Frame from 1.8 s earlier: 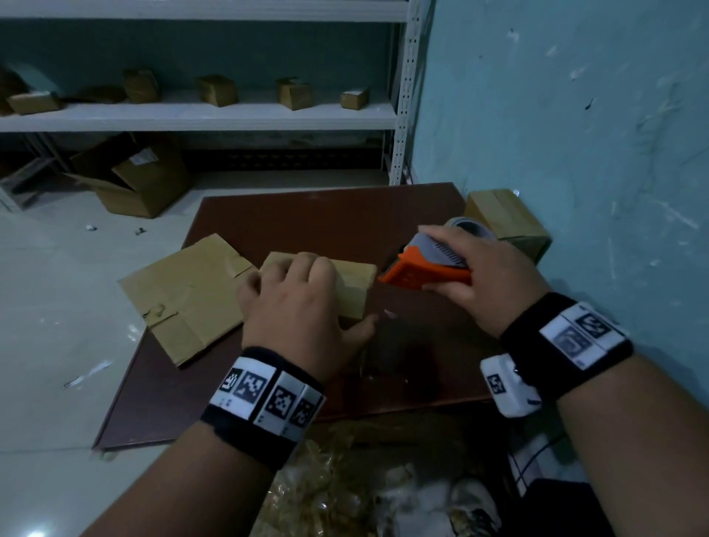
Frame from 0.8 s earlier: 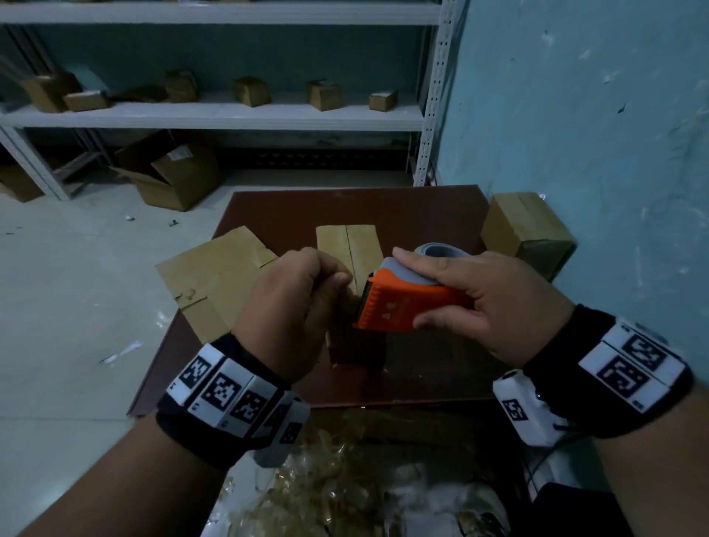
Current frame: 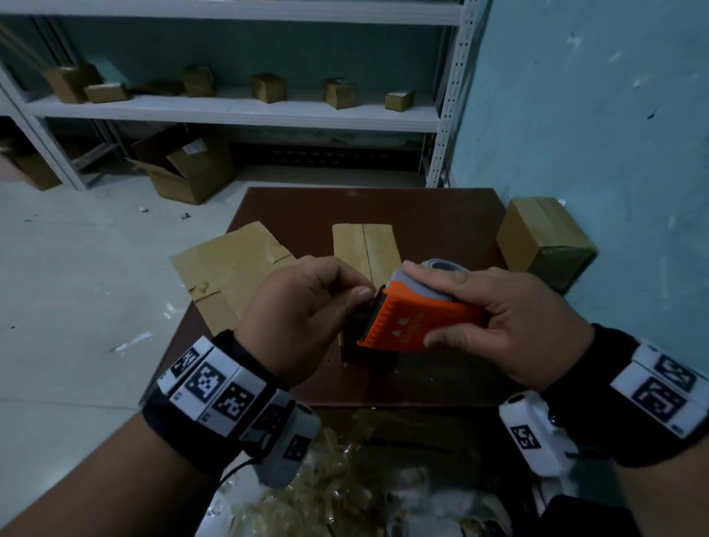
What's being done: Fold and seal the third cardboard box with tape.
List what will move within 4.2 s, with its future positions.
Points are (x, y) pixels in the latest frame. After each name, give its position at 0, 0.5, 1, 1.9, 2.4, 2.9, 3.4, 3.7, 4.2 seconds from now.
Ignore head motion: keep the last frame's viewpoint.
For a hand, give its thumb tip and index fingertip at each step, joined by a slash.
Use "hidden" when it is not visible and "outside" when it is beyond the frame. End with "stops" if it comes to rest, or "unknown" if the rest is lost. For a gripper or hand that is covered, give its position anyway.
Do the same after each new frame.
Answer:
orange and grey tape dispenser: (419, 311) (469, 289) (450, 285) (446, 299) (447, 317) (454, 295) (447, 285) (450, 282) (478, 281)
left hand: (365, 296)/(369, 294) (340, 289)/(336, 292) (342, 282)/(310, 292) (353, 302)/(340, 303) (345, 320)/(344, 312) (350, 292)/(327, 279) (354, 284)/(347, 253) (364, 287)/(373, 261) (369, 288)/(376, 262)
right hand: (425, 332)/(403, 255) (473, 311)/(456, 243) (448, 302)/(439, 242) (448, 326)/(427, 263) (457, 345)/(430, 280) (460, 311)/(442, 257) (441, 300)/(435, 252) (452, 298)/(441, 249) (476, 294)/(466, 247)

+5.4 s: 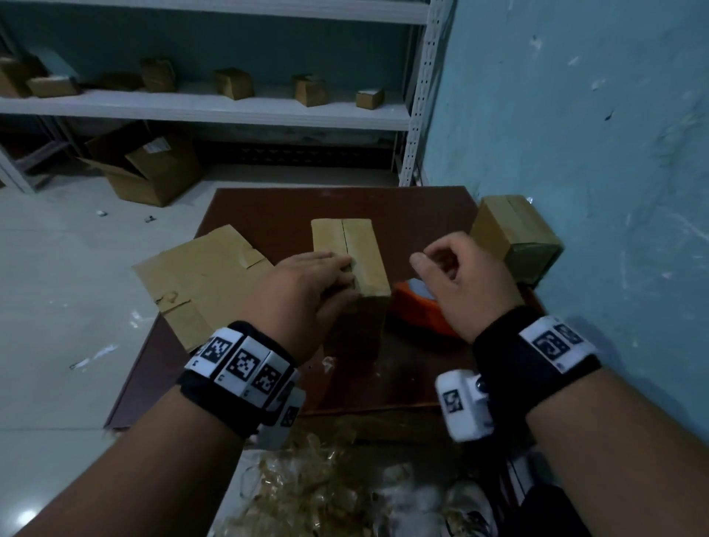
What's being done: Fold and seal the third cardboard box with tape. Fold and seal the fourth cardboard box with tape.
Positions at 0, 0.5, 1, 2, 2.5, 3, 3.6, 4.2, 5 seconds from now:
small brown cardboard box: (351, 279) (366, 290) (360, 282) (360, 288) (359, 287) (360, 287) (347, 291) (339, 261) (333, 303)
left hand: (351, 295)/(356, 274) (350, 292)/(355, 293) (394, 338)/(358, 260) (357, 297)/(311, 260) (371, 319)/(316, 264) (352, 305)/(327, 266) (285, 235)/(302, 267) (264, 274)/(290, 257) (290, 289)/(309, 271)
right hand: (413, 258)/(425, 256) (400, 282)/(400, 312) (422, 262)/(406, 246) (415, 267)/(389, 255) (402, 266)/(391, 251) (382, 279)/(391, 249) (322, 344)/(313, 295) (377, 288)/(406, 221) (356, 330)/(383, 264)

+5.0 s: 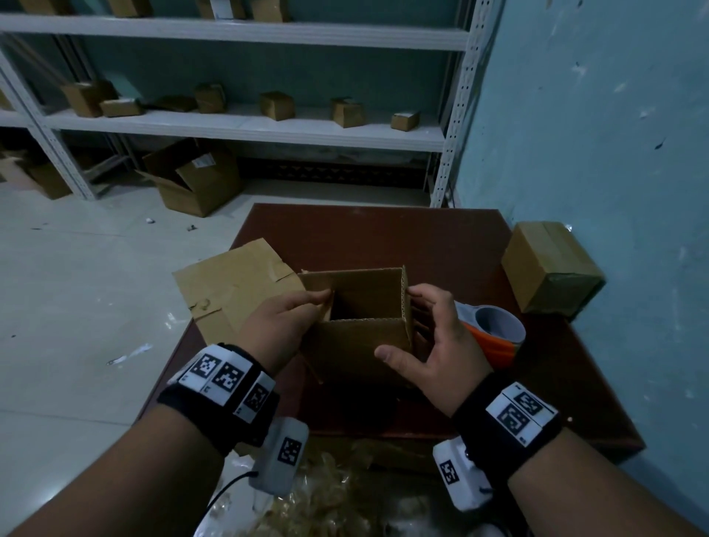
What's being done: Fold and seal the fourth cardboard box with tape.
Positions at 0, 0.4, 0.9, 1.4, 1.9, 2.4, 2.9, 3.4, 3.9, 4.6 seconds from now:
small brown cardboard box: (357, 323) (351, 322) (352, 330) (361, 337) (367, 344) (382, 366) (378, 370) (364, 375) (358, 380) (366, 363)
orange and grey tape dispenser: (489, 333) (489, 333) (489, 333) (489, 333) (456, 324) (426, 306) (403, 316) (359, 329) (354, 331) (367, 326)
left hand: (316, 306)/(336, 289) (322, 331)/(345, 283) (314, 278)/(331, 276) (335, 312)/(317, 273) (336, 305)/(328, 314) (361, 322)/(352, 327) (349, 294)/(350, 316) (319, 331)/(321, 352) (336, 344)/(346, 333) (393, 385)/(362, 312)
right hand: (378, 353)/(410, 288) (380, 356)/(387, 297) (402, 318)/(376, 308) (396, 319)/(400, 293) (443, 324)/(467, 304) (432, 259)/(430, 293) (399, 264)/(405, 296) (354, 277)/(365, 297) (355, 276)/(367, 296) (363, 271)/(373, 292)

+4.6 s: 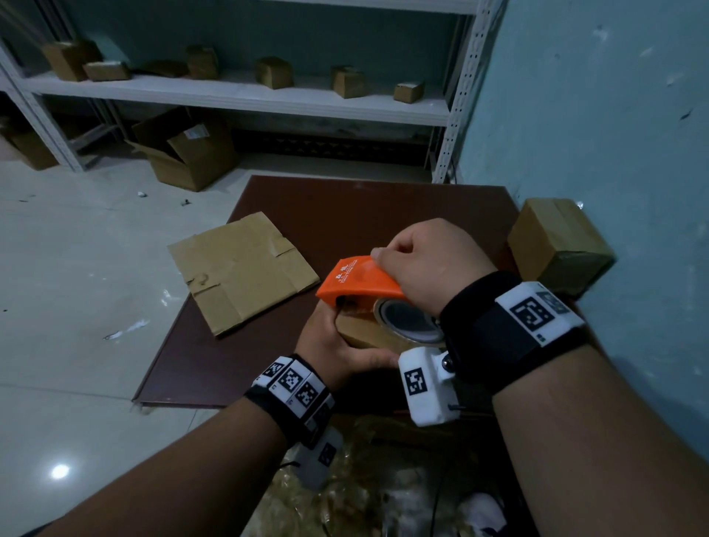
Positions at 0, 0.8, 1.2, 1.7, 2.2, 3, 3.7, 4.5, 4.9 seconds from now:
small brown cardboard box: (374, 338) (410, 344) (416, 343) (419, 339) (428, 339) (428, 339) (399, 337) (420, 337) (422, 338)
orange and grey tape dispenser: (382, 297) (480, 314) (539, 332) (565, 346) (539, 344) (527, 343) (523, 342) (528, 335) (534, 341)
left hand: (401, 360)/(368, 287) (409, 356)/(387, 280) (410, 360)/(380, 284) (413, 357)/(376, 284) (441, 369)/(392, 247) (389, 301)/(357, 280) (333, 301)/(333, 314) (432, 380)/(436, 291) (430, 381)/(436, 293)
right hand: (371, 243)/(380, 265) (463, 264)/(477, 288) (520, 282)/(534, 305) (544, 303)/(557, 323) (513, 304)/(522, 319) (501, 301)/(509, 313) (501, 302)/(509, 314) (506, 307)/(515, 314) (495, 318)/(519, 321)

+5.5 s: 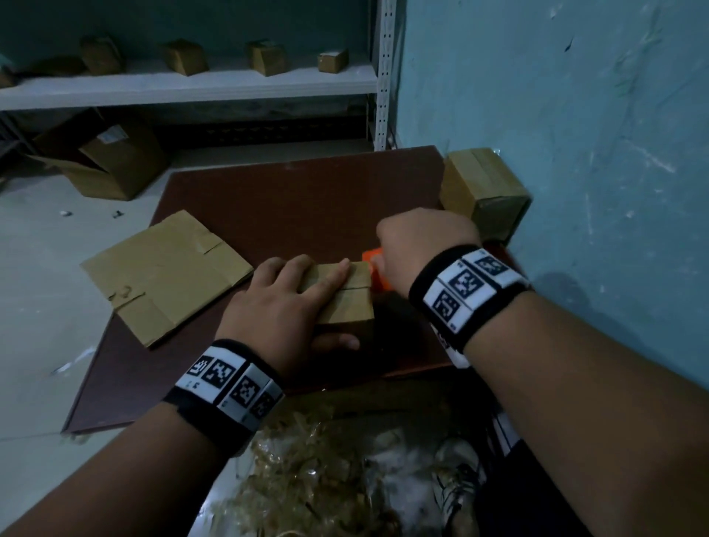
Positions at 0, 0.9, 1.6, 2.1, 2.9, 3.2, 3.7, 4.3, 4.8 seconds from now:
small brown cardboard box: (330, 307) (320, 309) (312, 307) (304, 300) (314, 307) (316, 308) (295, 303) (289, 294) (262, 277)
orange and grey tape dispenser: (388, 271) (408, 272) (408, 272) (408, 272) (408, 272) (408, 272) (401, 273) (401, 248) (340, 273)
left hand: (362, 340)/(346, 259) (300, 275)/(262, 250) (265, 262)/(269, 256) (253, 258)/(252, 255) (271, 279)/(245, 263) (276, 267)/(274, 259) (250, 253)/(245, 244) (331, 330)/(312, 292) (261, 238)/(283, 246)
right hand: (385, 250)/(395, 255) (386, 269)/(371, 298) (367, 276)/(357, 268) (338, 271)/(356, 254) (354, 263)/(369, 251) (355, 265)/(370, 252) (385, 264)/(414, 231) (405, 254)/(408, 226) (367, 288)/(350, 233)

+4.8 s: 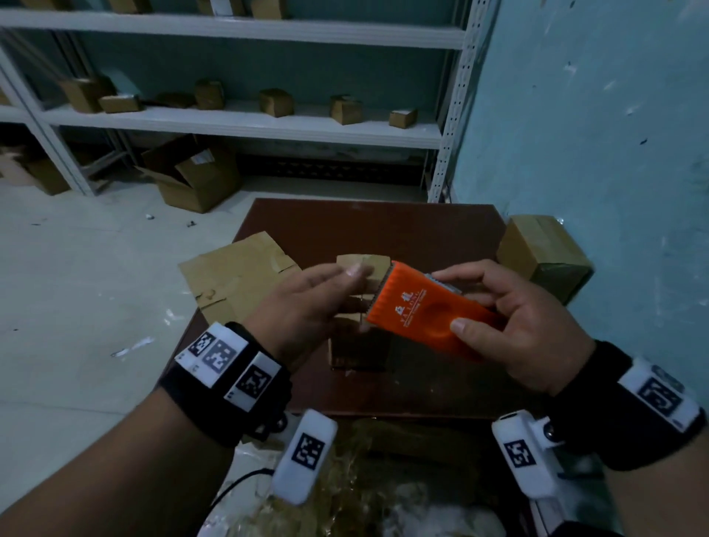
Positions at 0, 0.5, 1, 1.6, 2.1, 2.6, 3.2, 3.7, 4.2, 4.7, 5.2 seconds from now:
small brown cardboard box: (361, 310) (361, 310) (361, 310) (361, 310) (361, 310) (371, 289) (372, 289) (377, 292) (385, 299) (393, 308) (390, 309)
orange and grey tape dispenser: (432, 311) (414, 328) (453, 326) (443, 327) (432, 323) (442, 315) (450, 310) (449, 315) (471, 324) stops
left hand: (365, 271)/(371, 279) (361, 302)/(357, 306) (334, 314)/(329, 318) (341, 318)/(322, 323) (346, 305)/(335, 303) (366, 322)/(377, 307) (368, 323)/(377, 310) (376, 323)/(384, 313) (397, 339)/(398, 334) (366, 321)/(350, 313) (372, 339)/(352, 338)
right hand: (449, 328)/(438, 279) (418, 340)/(415, 291) (453, 337)/(449, 291) (438, 335)/(442, 296) (426, 331)/(432, 296) (437, 322)/(443, 288) (430, 309)/(450, 296) (439, 312)/(454, 307) (414, 275)/(412, 270) (414, 292)/(412, 283) (410, 291)/(409, 283)

